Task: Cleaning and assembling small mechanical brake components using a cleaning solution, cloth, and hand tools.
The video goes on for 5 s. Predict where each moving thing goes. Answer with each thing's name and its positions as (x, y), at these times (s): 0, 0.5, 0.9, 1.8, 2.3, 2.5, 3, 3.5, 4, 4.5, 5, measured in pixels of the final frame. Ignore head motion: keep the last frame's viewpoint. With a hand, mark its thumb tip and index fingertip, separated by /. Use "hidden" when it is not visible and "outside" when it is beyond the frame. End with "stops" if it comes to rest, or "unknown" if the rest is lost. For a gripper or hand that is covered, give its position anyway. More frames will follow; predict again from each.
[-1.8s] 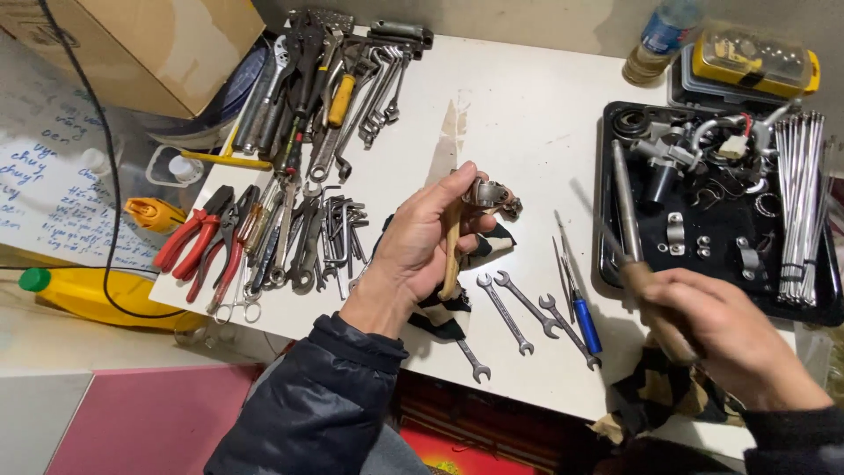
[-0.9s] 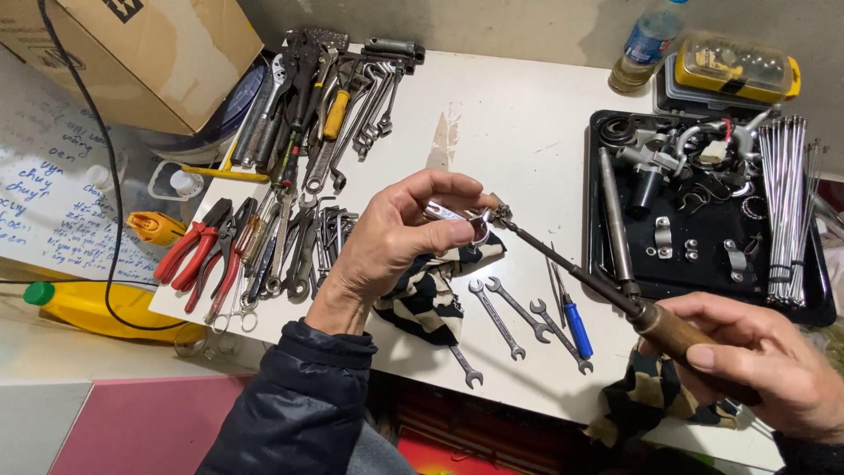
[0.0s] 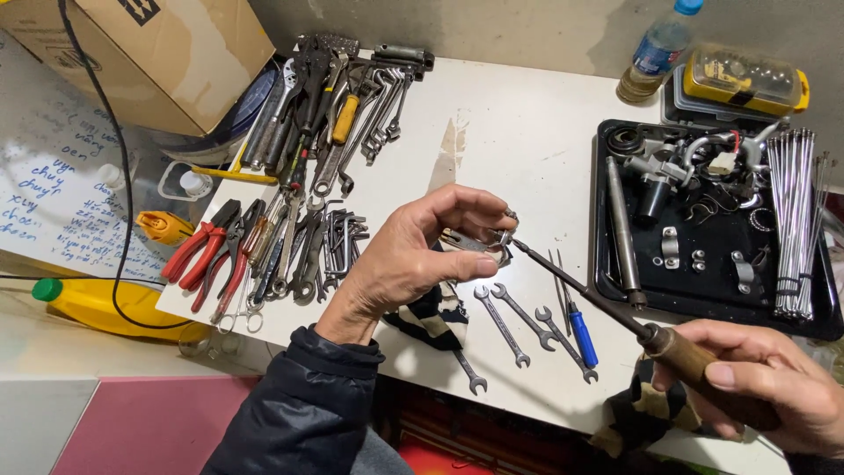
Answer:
long wooden-handled screwdriver: (645, 334) (640, 337) (630, 348) (634, 315) (623, 332) (602, 331) (561, 321) (538, 320) (531, 320) (536, 306) (543, 315)
tan lever with chrome clamp: (481, 243) (479, 247) (473, 245) (466, 242) (461, 242) (457, 233) (451, 237) (430, 229) (431, 230) (439, 222) (434, 234)
left hand: (493, 271)/(503, 212) (489, 272)/(501, 224) (477, 263)/(488, 240) (469, 250)/(479, 228) (467, 250)/(479, 216) (465, 231)/(479, 201) (449, 221)/(445, 209) (450, 234)/(409, 204) (446, 231)/(430, 201) (429, 211)/(430, 190) (428, 211)/(438, 207)
right hand: (714, 372)/(656, 352) (709, 375)/(655, 348) (686, 376)/(633, 365) (665, 343)/(675, 305) (697, 351)/(645, 317) (663, 355)/(610, 334) (610, 342)/(568, 325) (585, 345)/(551, 327) (575, 342)/(542, 322) (577, 334)/(544, 309) (592, 337)/(551, 320)

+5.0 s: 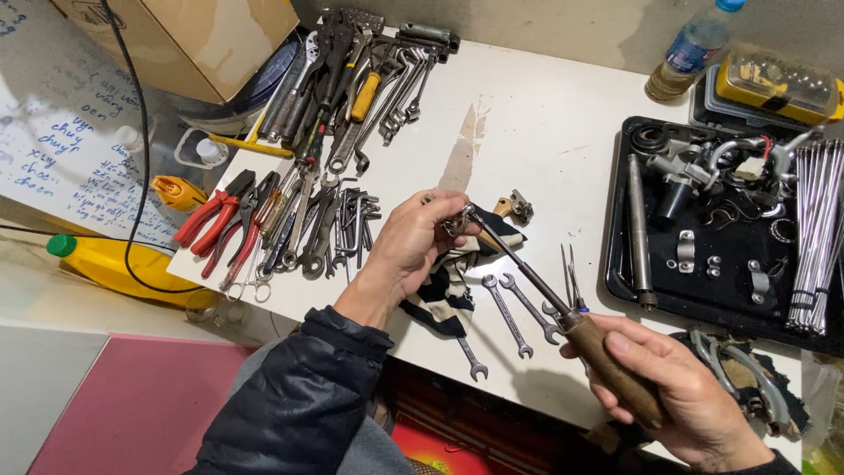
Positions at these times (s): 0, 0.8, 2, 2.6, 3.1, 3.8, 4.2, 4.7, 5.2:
long wooden-handled screwdriver: (566, 314) (583, 323) (588, 315) (595, 323) (595, 321) (590, 322) (585, 321) stops
left hand: (456, 202)/(466, 198) (476, 209)/(483, 214) (476, 205)/(483, 215) (480, 206)/(482, 219) (476, 204)/(478, 220) (476, 202)/(476, 220) stops
right hand: (616, 340)/(573, 320) (637, 372)/(603, 332) (622, 366)/(612, 326) (660, 349)/(617, 328) (634, 363)/(620, 326) (649, 341)/(597, 338) (641, 336)/(598, 343) (637, 351)/(599, 349) (628, 348)/(594, 334)

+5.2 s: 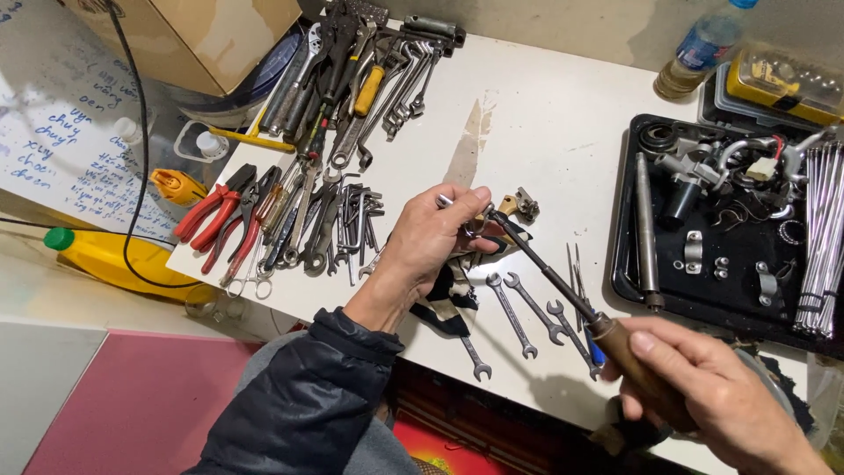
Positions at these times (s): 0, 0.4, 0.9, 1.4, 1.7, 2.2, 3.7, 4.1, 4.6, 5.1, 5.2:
right hand: (639, 344)/(603, 331) (635, 363)/(604, 346) (655, 372)/(620, 322) (655, 345)/(631, 328) (666, 321)/(616, 332) (657, 344)/(625, 322) (646, 335)/(601, 330) (640, 339)/(597, 333) (622, 355)/(596, 345) (663, 344)/(629, 317) (665, 330)/(617, 329)

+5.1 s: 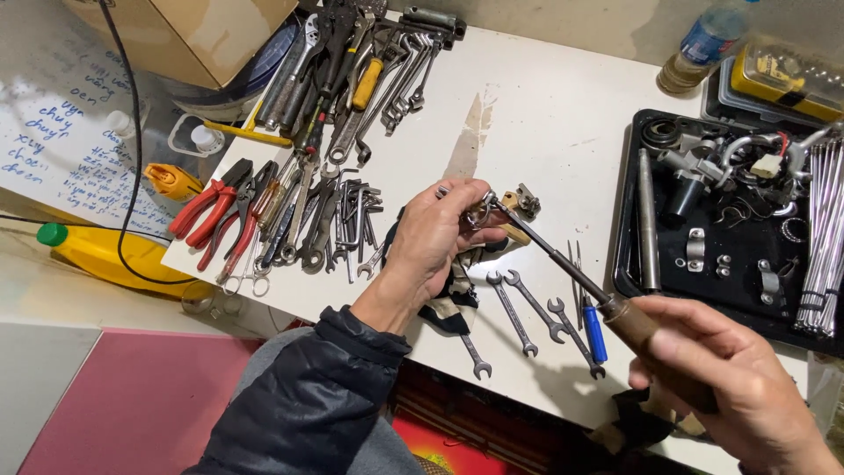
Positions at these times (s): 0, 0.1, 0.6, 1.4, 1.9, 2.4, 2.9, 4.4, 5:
long wooden-handled screwdriver: (604, 301) (606, 303) (603, 311) (597, 311) (598, 308) (595, 315) (601, 321) (605, 318) (613, 311)
left hand: (479, 184)/(488, 190) (481, 187)/(489, 192) (483, 183)/(486, 197) (480, 182)/(485, 196) (482, 181)/(485, 197) (488, 181)/(488, 202) (485, 192)/(501, 190) (488, 193)/(500, 194) (496, 195)/(504, 201)
right hand: (665, 336)/(631, 308) (668, 322)/(618, 320) (656, 325)/(611, 336) (642, 344)/(614, 333) (624, 362)/(610, 324) (613, 370)/(605, 331) (639, 359)/(604, 360) (643, 388)/(637, 322) (632, 366)/(636, 316)

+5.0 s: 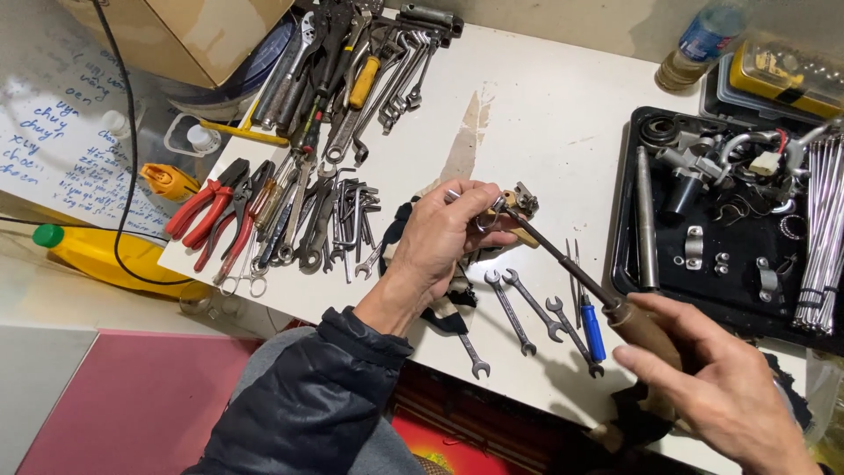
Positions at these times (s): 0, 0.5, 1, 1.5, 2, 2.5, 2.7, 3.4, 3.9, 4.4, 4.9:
long wooden-handled screwdriver: (611, 303) (618, 298) (610, 304) (613, 303) (604, 237) stops
tan lever with chrome clamp: (489, 216) (482, 214) (490, 227) (515, 243) (531, 251) (541, 258) (544, 264) (546, 264) (550, 265) stops
left hand: (491, 188)/(500, 193) (480, 186)/(487, 193) (482, 196)/(483, 206) (513, 211)/(514, 222) (537, 222)/(538, 237) (561, 237)/(556, 245) (560, 247)/(562, 248) (564, 260)/(563, 252) stops
right hand: (628, 357)/(632, 308) (625, 343)/(637, 305) (611, 332)/(625, 321) (602, 329)/(620, 310) (581, 304)/(577, 296) (561, 259)/(542, 268) (568, 268)/(555, 266) (575, 271)/(564, 272) (573, 276)/(565, 272) stops

